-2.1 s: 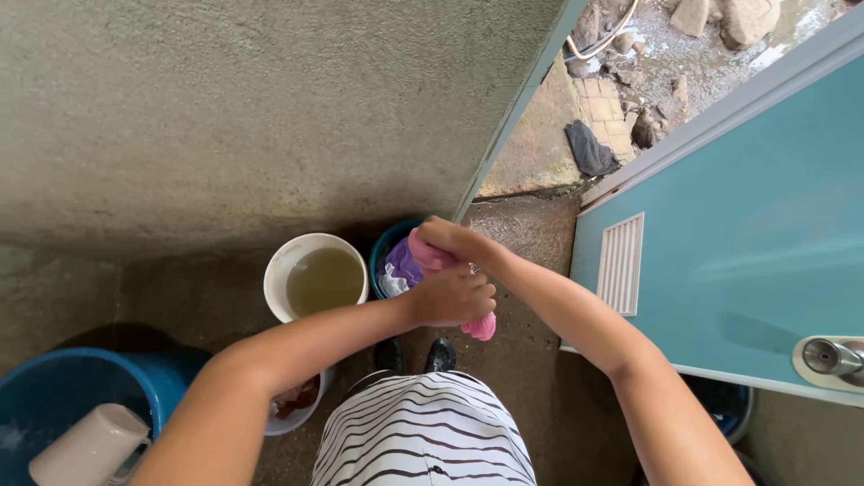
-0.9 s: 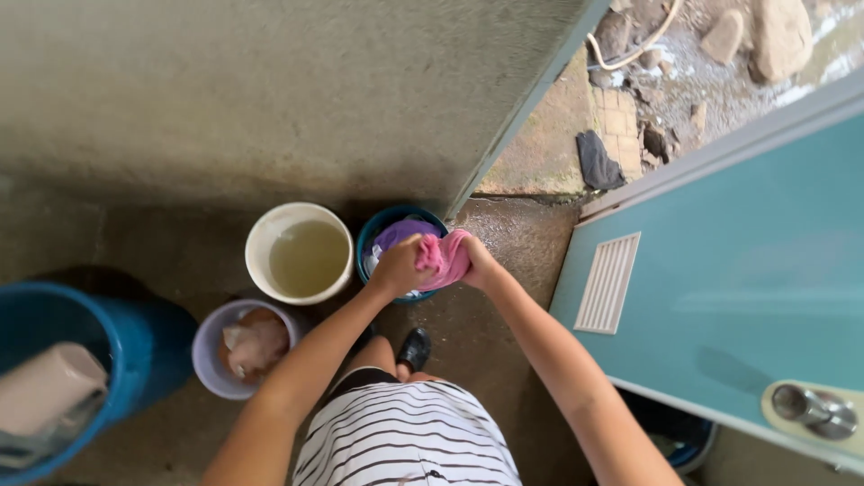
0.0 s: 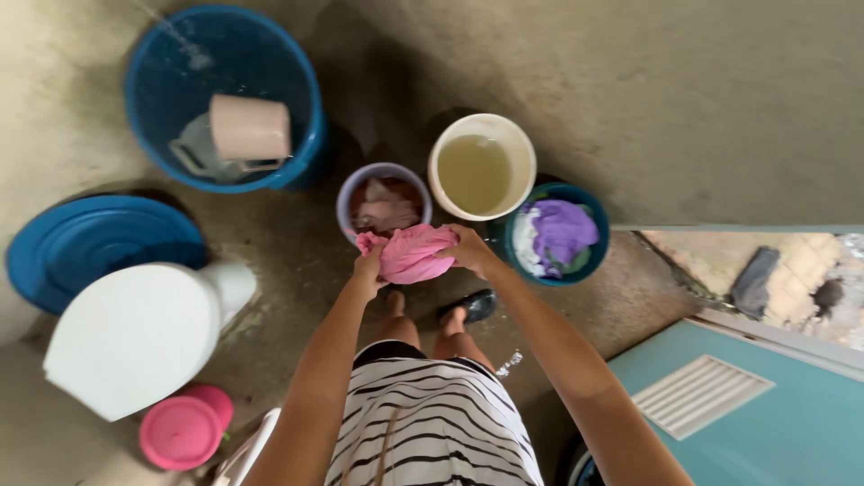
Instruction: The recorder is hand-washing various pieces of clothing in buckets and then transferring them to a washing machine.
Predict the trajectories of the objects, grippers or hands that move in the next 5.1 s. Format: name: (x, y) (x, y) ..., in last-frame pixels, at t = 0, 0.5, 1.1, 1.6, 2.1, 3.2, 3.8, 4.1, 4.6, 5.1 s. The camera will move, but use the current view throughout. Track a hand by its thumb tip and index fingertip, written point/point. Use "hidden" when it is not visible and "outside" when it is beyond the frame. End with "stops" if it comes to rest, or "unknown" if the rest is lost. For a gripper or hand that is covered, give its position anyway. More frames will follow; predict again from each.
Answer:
pink garment: (412, 254) (388, 228) (395, 216) stops
small white cloth: (525, 240) (525, 240) (525, 240) (525, 240) (525, 240) (627, 266) (671, 255) (663, 255) (692, 303) (649, 266)
left hand: (380, 241)/(379, 245) (353, 228)/(332, 235) (387, 234)/(376, 227) (530, 274)/(535, 267) (535, 259)/(533, 261) (647, 281)/(647, 276) (662, 229)/(666, 233) (692, 232)/(703, 247) (768, 320)/(795, 320) (699, 341)/(702, 336)
right hand: (435, 253)/(435, 230) (399, 228)/(398, 189) (446, 248)/(451, 224) (608, 324)/(609, 312) (619, 307)/(616, 298) (613, 294)/(630, 278) (716, 284)/(734, 266) (709, 295)/(730, 266) (735, 278)/(716, 266) (679, 278)/(673, 263)

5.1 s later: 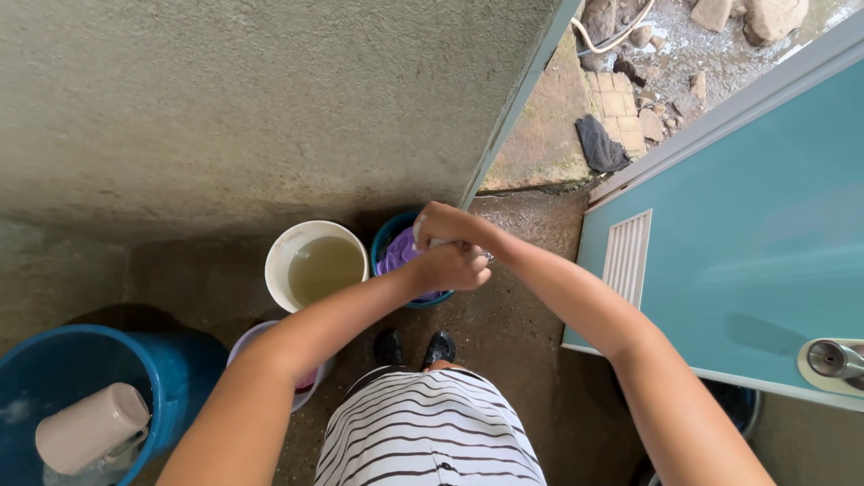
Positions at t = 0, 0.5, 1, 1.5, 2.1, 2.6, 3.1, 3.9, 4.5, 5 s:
small white cloth: (435, 242) (445, 241) (456, 241) (337, 292) (306, 376) (259, 361) stops
purple shirt: (401, 254) (401, 254) (401, 254) (401, 254) (401, 254) (401, 254) (401, 254) (401, 254) (420, 260) (424, 264)
left hand: (471, 276)/(466, 272) (474, 268)/(474, 269) (463, 270)/(472, 264) (291, 335)/(289, 309) (249, 409)/(239, 418) (216, 426)/(202, 429) (262, 368)/(263, 358) (414, 300)/(416, 288) (412, 284)/(412, 274) (412, 278)/(405, 286)
right hand: (423, 247)/(413, 239) (429, 218)/(426, 218) (438, 219)/(438, 234) (298, 277)/(296, 278) (248, 375)/(255, 361) (237, 383)/(237, 362) (297, 344)/(293, 332) (491, 280)/(484, 275) (470, 287)/(465, 284) (473, 299)/(468, 289)

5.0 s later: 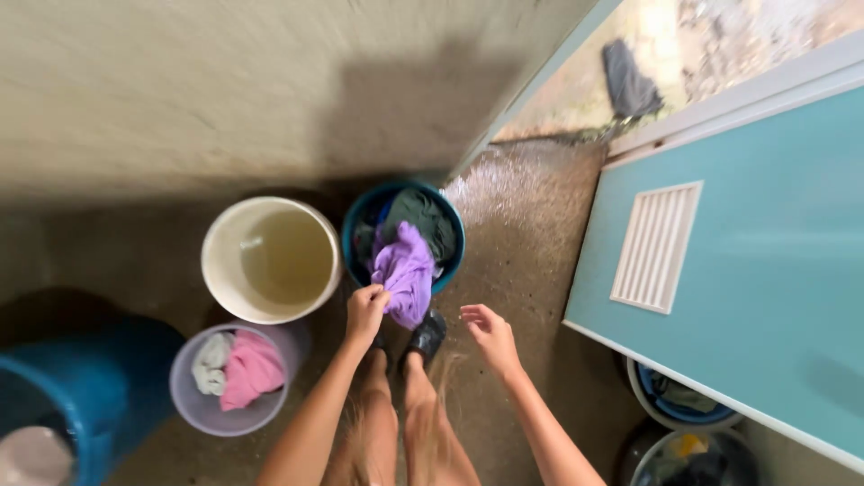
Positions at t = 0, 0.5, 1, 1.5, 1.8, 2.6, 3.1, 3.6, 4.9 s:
purple shirt: (405, 274) (409, 322) (420, 301) (502, 227) (541, 243) (374, 315) (552, 239) (446, 248) (438, 257)
left hand: (389, 291)/(381, 302) (396, 297)/(397, 320) (365, 387)/(313, 244) (429, 254)/(415, 218) (357, 239)/(362, 224) (315, 197)/(343, 199) (364, 337)/(423, 221) (366, 307)/(351, 247) (361, 227)/(402, 216)
right hand: (470, 323)/(463, 308) (411, 327)/(437, 267) (469, 268)/(448, 230) (562, 275)/(554, 255) (646, 265)/(644, 235) (508, 273)/(504, 233) (434, 270)/(493, 213) (537, 183)/(521, 156) (498, 234)/(463, 214)

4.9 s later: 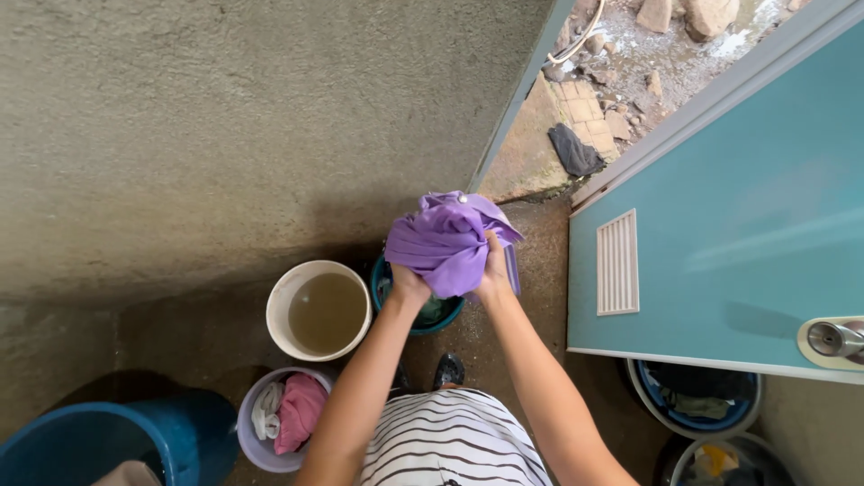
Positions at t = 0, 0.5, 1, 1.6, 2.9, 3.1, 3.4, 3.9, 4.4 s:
purple shirt: (450, 243) (470, 240) (460, 256) (428, 249) (472, 225) (481, 245) (458, 271) (440, 281) (426, 285)
left hand: (405, 226)/(427, 216) (405, 318)/(394, 282) (420, 224)/(398, 197) (410, 230)/(436, 223) (474, 243)/(440, 189) (496, 274)/(474, 257) (508, 321)/(514, 312) (472, 320)/(477, 307) (450, 314)/(447, 303)
right hand: (483, 226)/(461, 220) (461, 230)/(458, 232) (484, 245)/(473, 225) (434, 271)/(443, 241) (523, 193)/(484, 190) (484, 186)/(463, 193) (442, 216)/(440, 214) (415, 229)/(422, 231) (408, 230)/(421, 235)

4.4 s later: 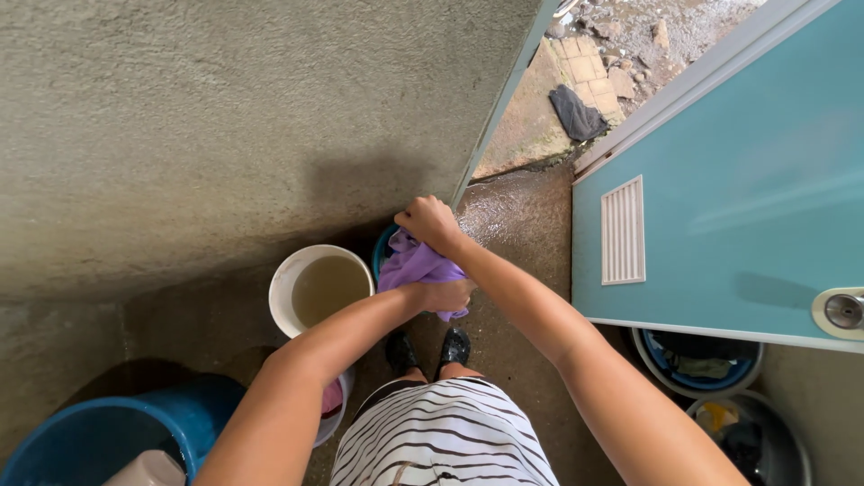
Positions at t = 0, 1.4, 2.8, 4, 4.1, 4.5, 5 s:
purple shirt: (421, 270) (308, 377) (295, 390) stops
green garment: (417, 287) (417, 287) (417, 287) (417, 287) (417, 287) (444, 242) (447, 238)
left hand: (447, 298)/(444, 288) (259, 449)/(256, 437) (298, 453)/(303, 444) (437, 272)/(437, 254) (437, 264)/(438, 248) (441, 269)/(433, 268) (467, 288)/(460, 286)
right hand: (398, 216)/(413, 220) (297, 323)/(297, 345) (338, 383)/(328, 373) (482, 257)/(476, 251) (480, 255)/(473, 250) (477, 261)/(471, 258) (490, 276)/(468, 248)

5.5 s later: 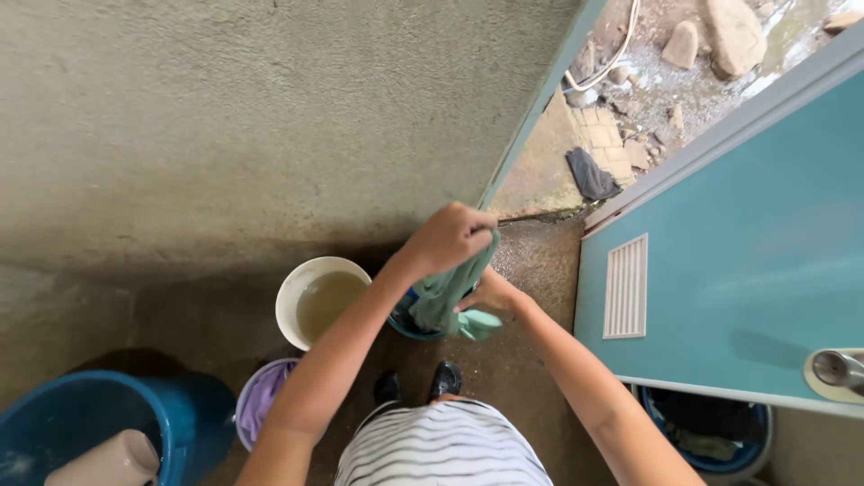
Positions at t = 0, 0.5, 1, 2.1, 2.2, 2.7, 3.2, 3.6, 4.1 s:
green garment: (452, 286) (448, 218) (473, 155) (433, 217) (440, 217) (437, 221) (453, 221) (413, 242) (439, 220)
left hand: (482, 234)/(476, 243) (421, 173)/(424, 145) (477, 279)/(427, 213) (400, 189)/(419, 187) (408, 190)/(428, 189) (393, 193)/(422, 187) (389, 269)/(400, 285) (410, 238)/(437, 227) (385, 212)/(412, 198)
right hand: (455, 311)/(448, 268) (484, 220)/(477, 212) (535, 125)/(527, 109) (490, 285)/(512, 256) (473, 286)/(503, 214) (481, 210)/(474, 199) (481, 201)/(481, 182) (429, 241)/(431, 221) (481, 224)/(461, 212)

